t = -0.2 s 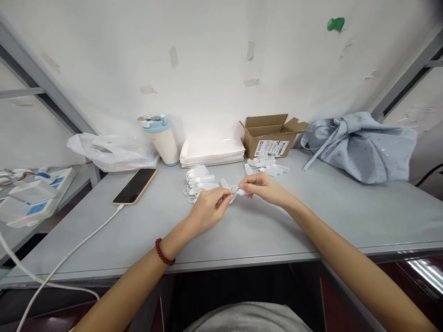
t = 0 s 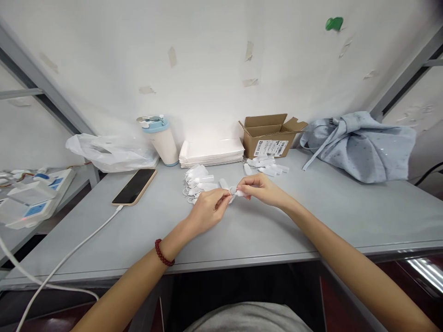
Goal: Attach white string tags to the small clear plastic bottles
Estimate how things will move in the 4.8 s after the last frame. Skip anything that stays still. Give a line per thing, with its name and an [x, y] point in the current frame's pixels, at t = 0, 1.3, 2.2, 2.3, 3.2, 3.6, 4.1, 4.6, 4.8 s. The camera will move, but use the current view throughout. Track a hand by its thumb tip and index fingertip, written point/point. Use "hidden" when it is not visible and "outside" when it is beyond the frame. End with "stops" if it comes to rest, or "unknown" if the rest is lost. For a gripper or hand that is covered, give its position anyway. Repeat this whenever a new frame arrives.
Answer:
small clear bottle with white cap: [242, 193] [235, 184] [231, 179] [226, 183] stops
small clear bottle with white cap: hidden hidden hidden hidden [248, 173] [250, 174] [243, 180] stops
left hand: [230, 197]/[233, 201] [224, 192]/[226, 196] [220, 190]/[220, 196] [218, 190]/[217, 196] [219, 188]/[213, 201] [219, 188]/[212, 202] [220, 189]/[219, 186] [221, 191]/[222, 196] [220, 189]/[219, 199]
right hand: [240, 188]/[240, 198] [239, 180]/[239, 184] [242, 172]/[241, 166] [243, 174]/[242, 165] [245, 178]/[242, 176] [252, 177]/[247, 174] [245, 176]/[244, 175] stops

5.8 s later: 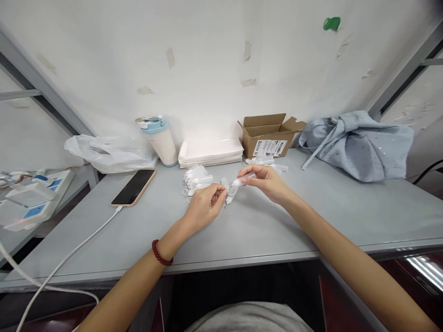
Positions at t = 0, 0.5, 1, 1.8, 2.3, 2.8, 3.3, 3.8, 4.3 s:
small clear bottle with white cap: [241, 181] [240, 183] [241, 183] [239, 185] [237, 188] stops
right hand: [242, 180]/[240, 177] [240, 182]/[239, 181] [241, 182]/[239, 181] [238, 185]/[236, 187] [236, 187]/[234, 190] [236, 187]/[234, 189] [236, 185]/[236, 187] [235, 187]/[233, 190] [234, 188]/[231, 188]

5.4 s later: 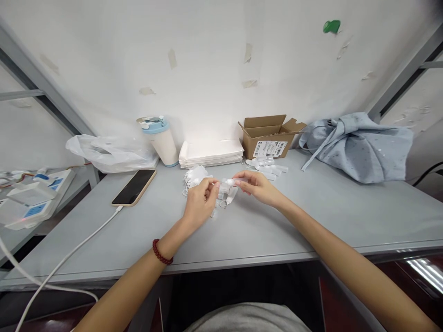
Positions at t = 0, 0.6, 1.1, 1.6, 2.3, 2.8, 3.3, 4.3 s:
small clear bottle with white cap: hidden hidden hidden [260, 176] [243, 180] [243, 183] [239, 186] [238, 187]
left hand: [219, 184]/[219, 186] [215, 182]/[216, 182] [215, 182]/[216, 183] [214, 182]/[216, 183] [218, 186]/[220, 183] [225, 192]/[227, 198] [228, 189]/[226, 197] [227, 189]/[226, 197]
right hand: [235, 181]/[233, 183] [231, 189]/[224, 179] [250, 172]/[245, 169] [261, 180]/[259, 178] [243, 181]/[239, 183] [243, 181]/[238, 185] [240, 185]/[236, 189] [239, 186]/[234, 190]

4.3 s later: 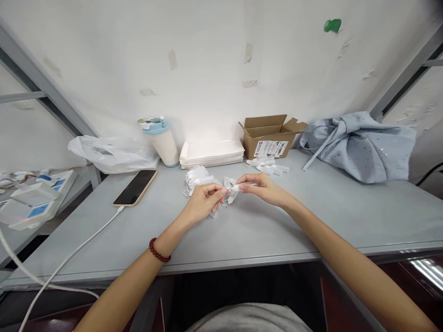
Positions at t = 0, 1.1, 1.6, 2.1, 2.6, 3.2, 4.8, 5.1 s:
small clear bottle with white cap: [239, 187] [235, 192] [234, 191] [233, 196] [232, 193] [238, 180] [237, 184] [237, 184]
left hand: [228, 190]/[227, 197] [228, 192]/[226, 200] [227, 191]/[226, 199] [231, 197]/[227, 206] [226, 189]/[227, 203] [211, 178]/[215, 181] [214, 180]/[217, 184] [216, 182]/[219, 185]
right hand: [239, 187]/[235, 191] [234, 191]/[230, 195] [233, 191]/[232, 196] [232, 198]/[233, 203] [231, 194]/[232, 199] [237, 181]/[235, 179] unknown

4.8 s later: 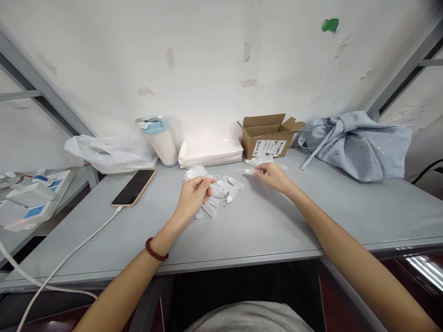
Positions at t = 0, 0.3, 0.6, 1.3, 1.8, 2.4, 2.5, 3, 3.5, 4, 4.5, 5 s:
small clear bottle with white cap: hidden [245, 169] [240, 177] [238, 180] [238, 182] [238, 182] [238, 182] [238, 186] [237, 187] [233, 182] [232, 185] [231, 185]
left hand: [213, 179]/[216, 183] [214, 181]/[217, 184] [219, 183]/[220, 191] [224, 186]/[225, 192] [222, 184]/[224, 192] [223, 185]/[224, 192] [223, 185]/[224, 193] [226, 190]/[225, 198] [224, 190]/[222, 198] [221, 181]/[220, 190] [221, 185]/[219, 192] [221, 186]/[219, 193]

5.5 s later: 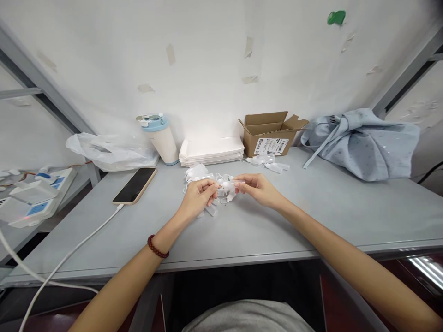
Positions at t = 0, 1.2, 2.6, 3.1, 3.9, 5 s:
small clear bottle with white cap: hidden hidden [264, 170] [243, 180] [237, 187] [236, 186]
left hand: [222, 185]/[219, 193] [211, 172]/[216, 181] [213, 174]/[217, 182] [217, 179]/[220, 184] [227, 186]/[225, 195] [225, 186]/[223, 194]
right hand: [235, 184]/[230, 187] [237, 182]/[231, 178] [262, 175]/[266, 177] [249, 184]/[241, 184] [242, 186]/[235, 192] [240, 184]/[234, 187]

